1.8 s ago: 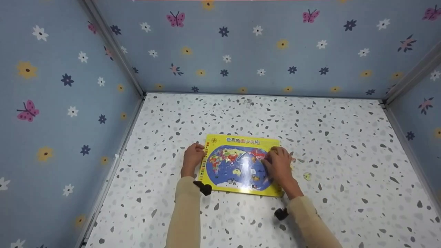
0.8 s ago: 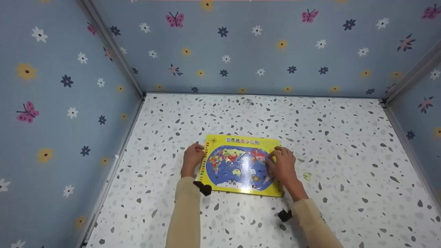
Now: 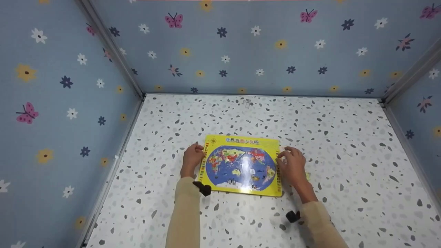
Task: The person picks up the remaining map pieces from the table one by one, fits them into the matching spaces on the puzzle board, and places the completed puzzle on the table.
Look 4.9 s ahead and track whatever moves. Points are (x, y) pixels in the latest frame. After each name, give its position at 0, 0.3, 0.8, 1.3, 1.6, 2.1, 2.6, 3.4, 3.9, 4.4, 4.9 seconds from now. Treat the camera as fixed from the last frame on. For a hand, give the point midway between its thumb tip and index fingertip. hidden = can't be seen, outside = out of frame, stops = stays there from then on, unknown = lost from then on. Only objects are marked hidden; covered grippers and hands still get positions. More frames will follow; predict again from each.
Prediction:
right hand: (272, 155) (276, 155) (285, 154) (291, 155) (295, 156) (299, 157) stops

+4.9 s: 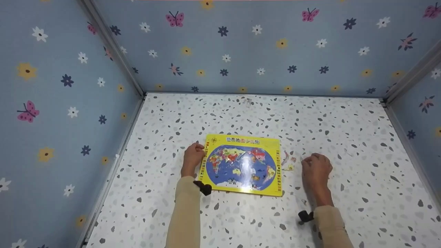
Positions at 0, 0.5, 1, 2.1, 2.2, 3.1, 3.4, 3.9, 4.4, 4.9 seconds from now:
tiny pale map piece: (301, 159) (300, 159) (300, 159) (297, 158) (296, 158) (280, 159) (275, 159) (268, 161) (263, 162) (263, 162)
right hand: (299, 157) (298, 157) (297, 157) (294, 156) (293, 156) (275, 156) (271, 156) (266, 158) (260, 160) (259, 159)

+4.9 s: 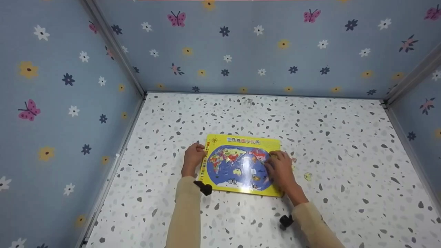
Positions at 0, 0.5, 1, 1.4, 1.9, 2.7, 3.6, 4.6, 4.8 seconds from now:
right hand: (260, 160) (261, 160) (260, 160) (261, 161) (259, 164) (264, 164) (284, 154) stops

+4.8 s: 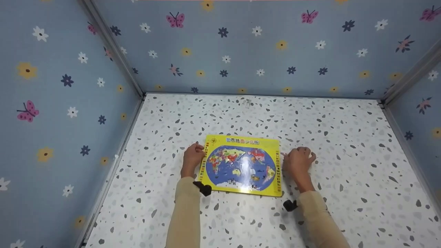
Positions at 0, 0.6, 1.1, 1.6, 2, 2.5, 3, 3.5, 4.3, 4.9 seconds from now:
thin pink map piece: (285, 155) (284, 156) (283, 156) (282, 155) (283, 155) (281, 154) (279, 155) (276, 157) (270, 165) (270, 171)
right hand: (284, 153) (282, 155) (280, 154) (278, 153) (279, 148) (277, 148) (275, 150) (272, 152) (268, 159) (269, 161)

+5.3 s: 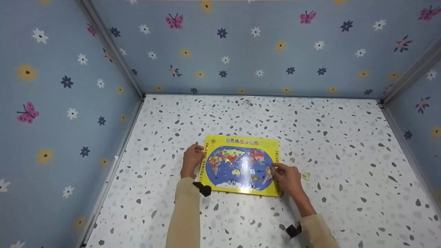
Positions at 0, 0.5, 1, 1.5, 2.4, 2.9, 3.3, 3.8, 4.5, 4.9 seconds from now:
right hand: (267, 164) (264, 168) (257, 175) (260, 172) (260, 172) (261, 170) (261, 171) (261, 172) (269, 168) (280, 164)

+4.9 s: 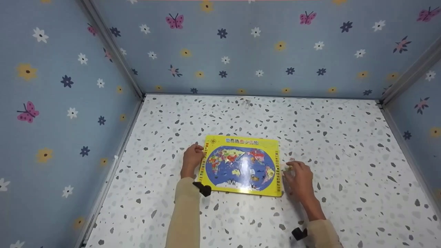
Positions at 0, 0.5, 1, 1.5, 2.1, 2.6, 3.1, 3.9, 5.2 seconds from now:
tapered yellow map piece: (290, 168) (290, 168) (289, 169) (289, 167) (288, 167) (287, 168) (282, 168) (275, 170) (270, 173)
right hand: (280, 164) (284, 164) (284, 165) (285, 163) (286, 160) (285, 160) (280, 159) (272, 163) (264, 168)

